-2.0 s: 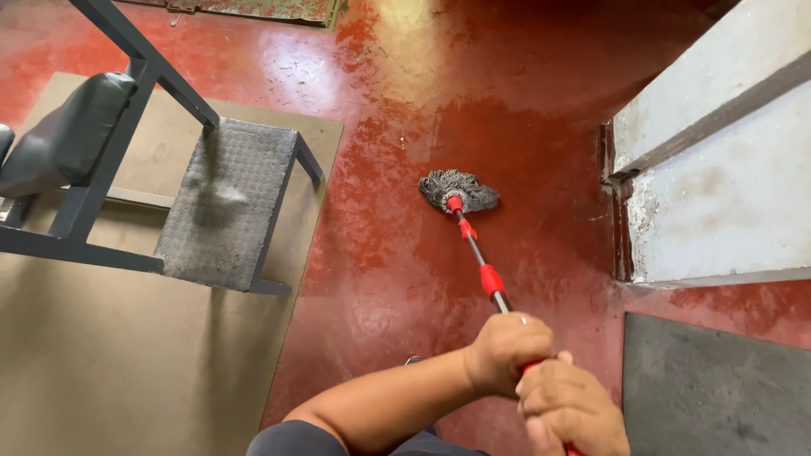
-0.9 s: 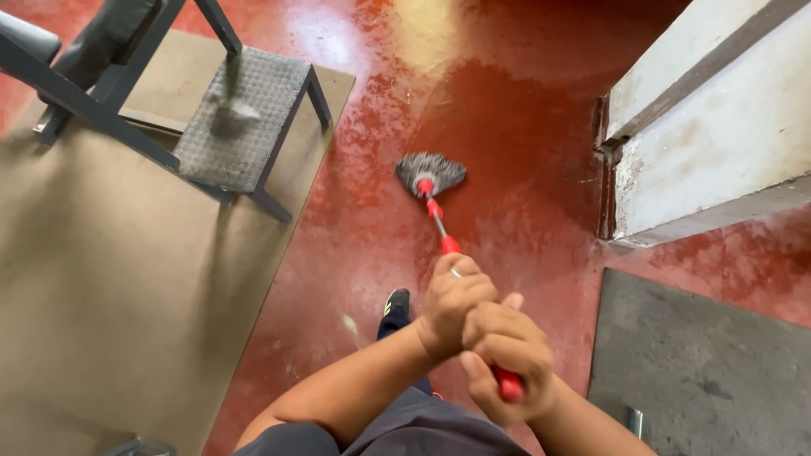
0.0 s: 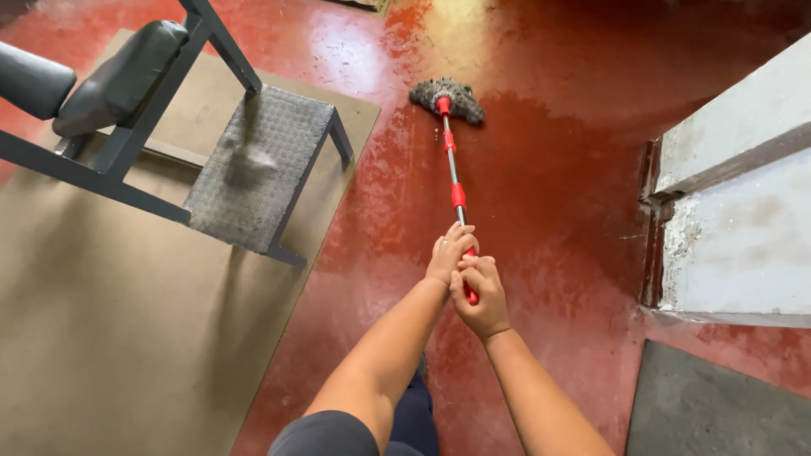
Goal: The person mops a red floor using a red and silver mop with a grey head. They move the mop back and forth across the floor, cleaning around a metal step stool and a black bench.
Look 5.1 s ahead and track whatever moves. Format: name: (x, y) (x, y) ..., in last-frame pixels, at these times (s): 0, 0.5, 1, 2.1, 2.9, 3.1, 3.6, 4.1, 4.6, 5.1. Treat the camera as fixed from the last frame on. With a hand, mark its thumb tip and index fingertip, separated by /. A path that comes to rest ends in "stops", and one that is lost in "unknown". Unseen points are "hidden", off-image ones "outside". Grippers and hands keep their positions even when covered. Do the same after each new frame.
red and silver mop with grey head: (457, 195) (460, 223) (452, 231) outside outside (369, 376) outside outside outside outside
left hand: (470, 253)/(474, 255) (503, 289)/(492, 301) (483, 293)/(474, 284) outside outside outside/(391, 428) outside outside outside outside
right hand: (456, 276)/(463, 286) (463, 327)/(472, 341) (446, 320)/(458, 333) outside outside outside outside outside outside outside

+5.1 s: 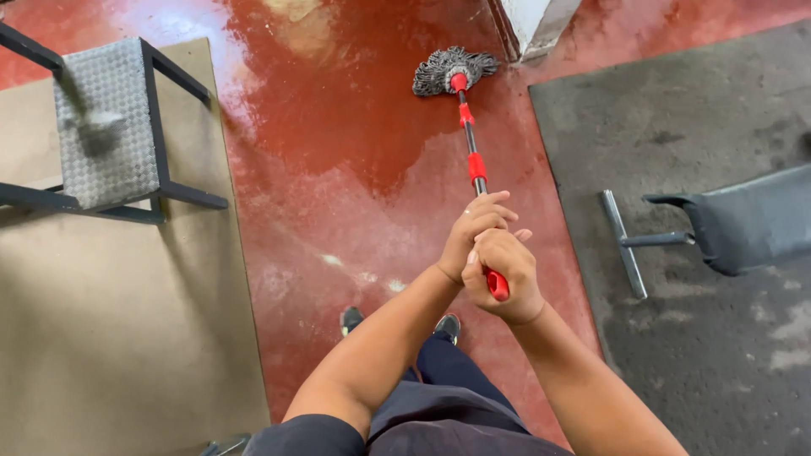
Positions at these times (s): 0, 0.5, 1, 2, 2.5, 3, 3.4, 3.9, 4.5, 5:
red and silver mop with grey head: (476, 166) (489, 134) (489, 225) (514, 273) (504, 380) (508, 345) outside (485, 308) (542, 372) outside
left hand: (513, 237)/(508, 236) (517, 193)/(519, 195) (542, 274)/(516, 287) (572, 324)/(548, 337) outside (554, 403)/(543, 410) outside (545, 350)/(536, 357) outside outside
right hand: (476, 253)/(484, 274) (485, 213)/(496, 232) (483, 299)/(497, 336) (526, 371)/(537, 394) outside outside outside (506, 431)/(521, 447) outside outside

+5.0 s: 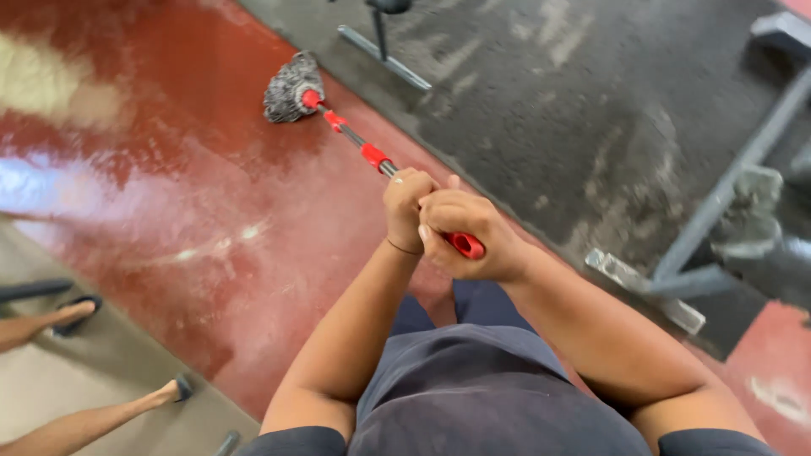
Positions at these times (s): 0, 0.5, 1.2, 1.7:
red and silver mop with grey head: (374, 156) (424, 189) outside outside
left hand: (439, 187)/(438, 201) (470, 227)/(453, 239) outside outside
right hand: (421, 229)/(442, 243) (452, 273)/(466, 286) outside outside

